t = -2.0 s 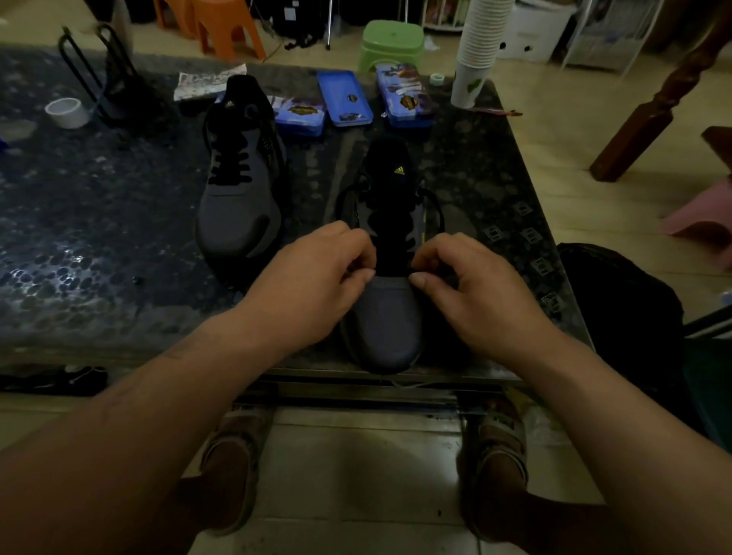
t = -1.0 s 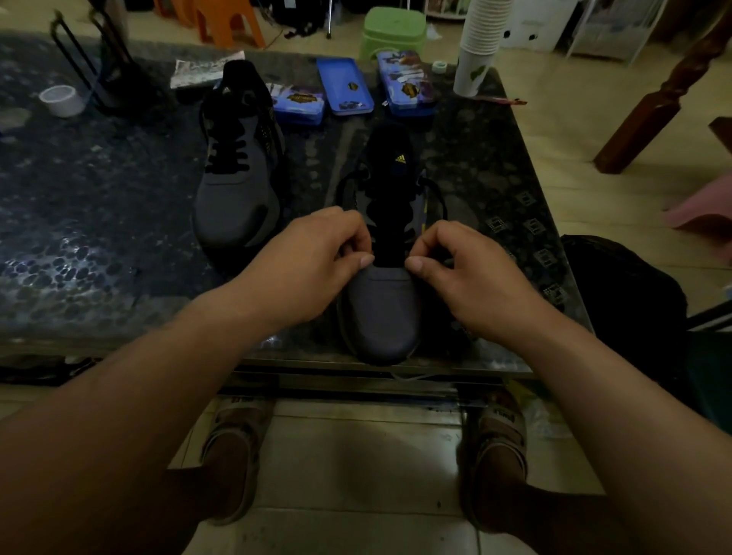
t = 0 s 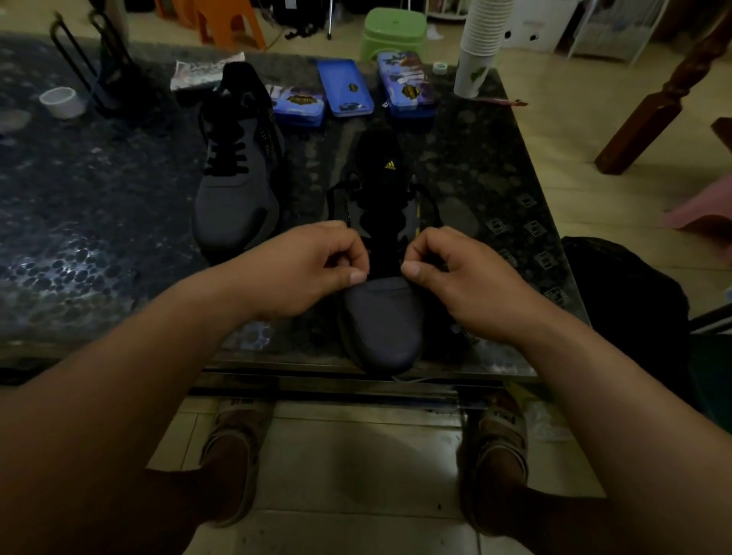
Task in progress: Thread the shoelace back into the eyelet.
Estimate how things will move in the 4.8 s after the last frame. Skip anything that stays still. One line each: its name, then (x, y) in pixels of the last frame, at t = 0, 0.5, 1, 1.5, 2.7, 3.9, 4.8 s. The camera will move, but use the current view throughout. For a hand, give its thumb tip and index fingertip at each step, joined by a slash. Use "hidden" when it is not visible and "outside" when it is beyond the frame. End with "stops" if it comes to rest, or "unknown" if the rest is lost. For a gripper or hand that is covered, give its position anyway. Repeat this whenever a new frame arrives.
left hand: (361, 278)/(365, 278) (361, 275)/(365, 272) (362, 273)/(367, 271) (364, 267)/(369, 263) (384, 251)/(352, 255) (375, 243)/(370, 250) (369, 242)/(374, 229)
right hand: (405, 264)/(411, 269) (400, 258)/(405, 254) (399, 246)/(403, 250) (416, 247)/(415, 261) (416, 232)/(416, 256) (413, 261)/(411, 256) (411, 244)/(407, 233)

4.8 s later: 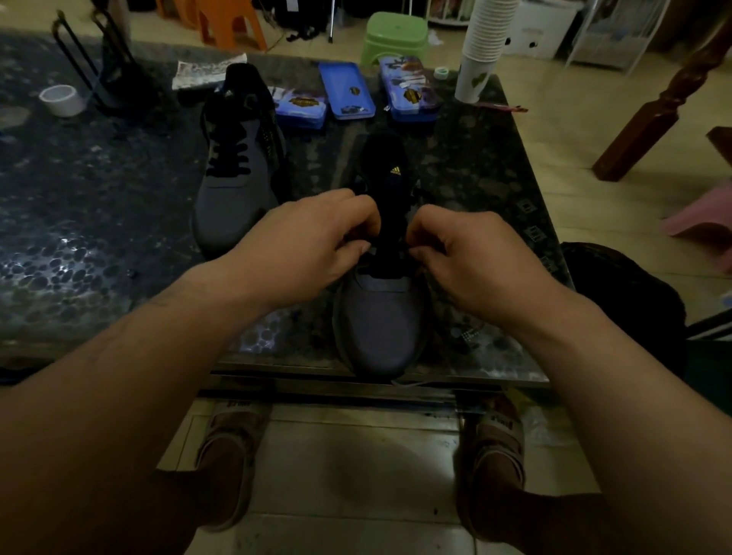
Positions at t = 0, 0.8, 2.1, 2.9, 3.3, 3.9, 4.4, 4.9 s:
left hand: (371, 246)/(376, 233) (375, 243)/(374, 240) (385, 248)/(351, 231) (380, 220)/(357, 227) (373, 215)/(362, 224) (380, 218)/(369, 222) (379, 216)/(369, 218) (377, 221)/(371, 226)
right hand: (413, 248)/(409, 237) (405, 243)/(408, 241) (385, 253)/(411, 241) (396, 227)/(412, 230) (400, 223)/(408, 234) (393, 222)/(403, 227) (397, 218)/(407, 222) (401, 219)/(408, 225)

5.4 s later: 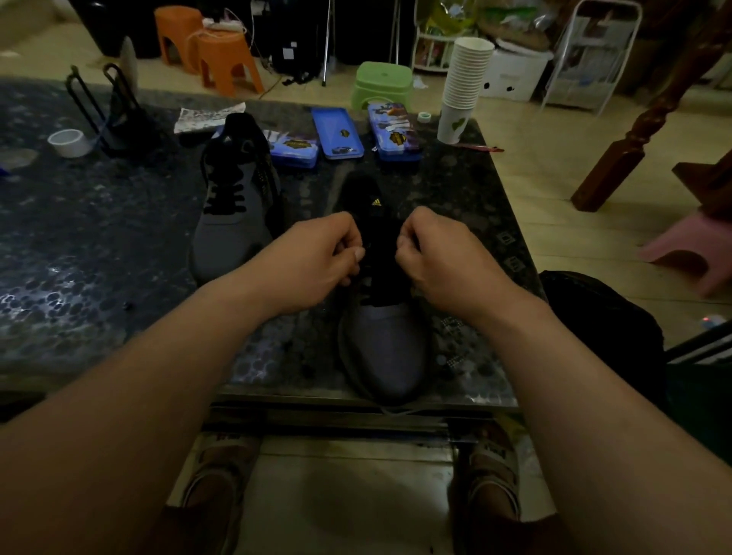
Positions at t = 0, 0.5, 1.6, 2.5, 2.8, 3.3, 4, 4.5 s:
grey and black sneaker: (379, 291) (370, 295) (372, 295) (364, 293) stops
left hand: (360, 249)/(355, 256) (362, 245)/(351, 244) (372, 256)/(356, 262) (351, 294)/(353, 290) (346, 271)/(349, 269) (352, 275)/(364, 264) (348, 265)/(351, 261) (345, 264)/(346, 258)
right hand: (398, 239)/(403, 247) (403, 243)/(401, 259) (388, 258)/(400, 264) (395, 303)/(389, 296) (394, 283)/(390, 276) (392, 282)/(382, 270) (396, 273)/(397, 280) (401, 272)/(395, 279)

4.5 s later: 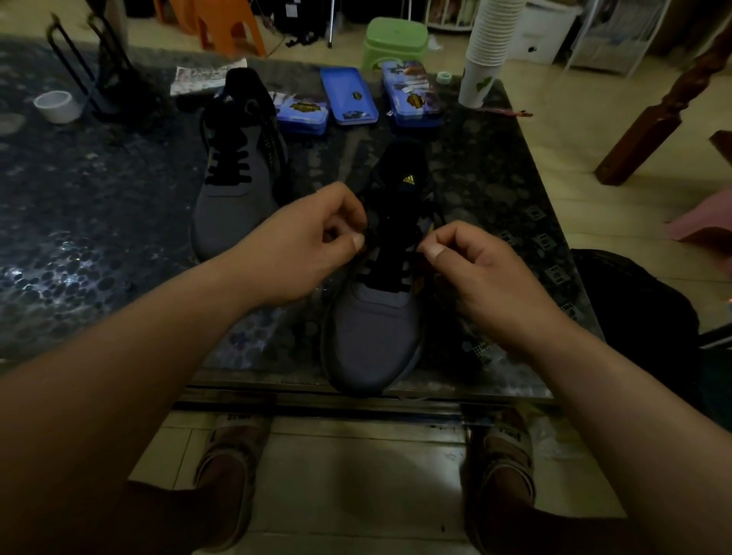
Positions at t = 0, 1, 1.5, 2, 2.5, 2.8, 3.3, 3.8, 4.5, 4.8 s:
left hand: (364, 240)/(365, 233) (382, 234)/(376, 229) (377, 218)/(369, 217) (380, 220)/(362, 223) (392, 253)/(351, 226) (384, 256)/(347, 228) (379, 253)/(351, 251) (376, 238)/(367, 221) (376, 211)/(370, 210) (369, 192)/(365, 194)
right hand: (427, 250)/(420, 258) (410, 234)/(416, 236) (421, 214)/(428, 221) (416, 225)/(423, 237) (395, 259)/(422, 246) (403, 248)/(423, 248) (405, 253)/(422, 262) (411, 238)/(419, 239) (408, 209)/(413, 214) (423, 198)/(422, 210)

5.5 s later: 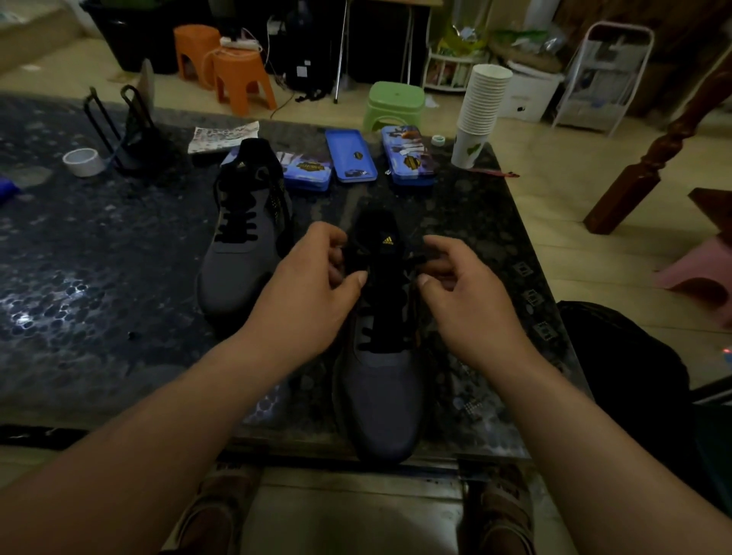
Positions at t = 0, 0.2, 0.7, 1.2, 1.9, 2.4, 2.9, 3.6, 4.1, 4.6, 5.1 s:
grey and black sneaker: (381, 335) (380, 335) (368, 332) stops
black shoelace: (385, 301) (385, 299) (377, 297) (375, 296) (375, 295) (375, 292) (375, 294) (374, 291) (378, 295) (378, 291) (374, 288)
left hand: (362, 272)/(351, 249) (356, 264)/(344, 255) (357, 259)/(355, 260) (352, 261)/(348, 255) (354, 259)/(348, 257) (314, 229)/(307, 234) (370, 291)/(340, 294) (368, 266)/(337, 275) (373, 265)/(341, 275) (369, 257)/(342, 275) (335, 234)/(337, 244)
right hand: (419, 274)/(416, 242) (418, 267)/(427, 263) (410, 268)/(412, 275) (403, 272)/(409, 272) (410, 268)/(415, 272) (443, 253)/(446, 264) (376, 294)/(407, 297) (382, 269)/(407, 279) (383, 271)/(406, 284) (393, 270)/(409, 285) (409, 251)/(406, 255)

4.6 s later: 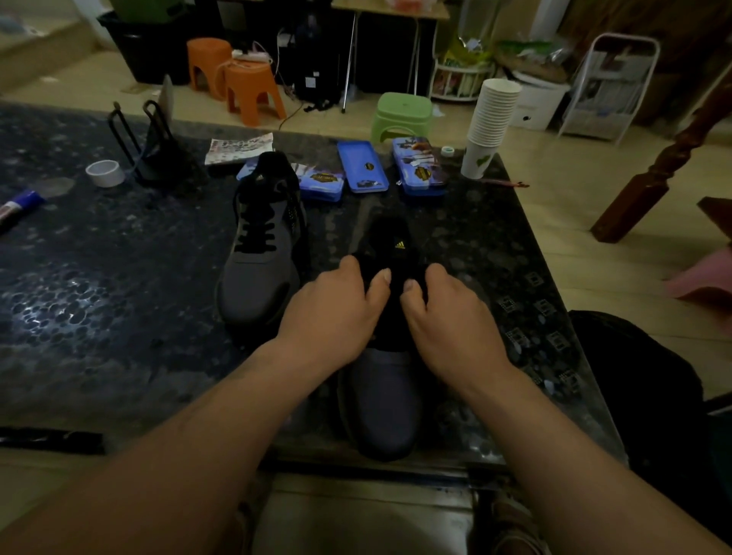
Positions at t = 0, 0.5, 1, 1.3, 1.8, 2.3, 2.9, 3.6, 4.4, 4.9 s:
left hand: (386, 269)/(359, 287) (352, 246)/(354, 256) (332, 246)/(338, 257) (381, 312)/(358, 315) (372, 311)/(355, 313) (373, 307)/(364, 315) (378, 291)/(364, 302) (376, 296)/(367, 299) (361, 280)/(360, 278) (379, 298)/(368, 296)
right hand: (409, 283)/(425, 297) (424, 263)/(421, 267) (435, 259)/(430, 268) (396, 320)/(416, 315) (428, 308)/(423, 327) (418, 314)/(419, 329) (420, 290)/(413, 307) (414, 306)/(414, 312) (411, 319)/(410, 316) (407, 293)/(409, 306)

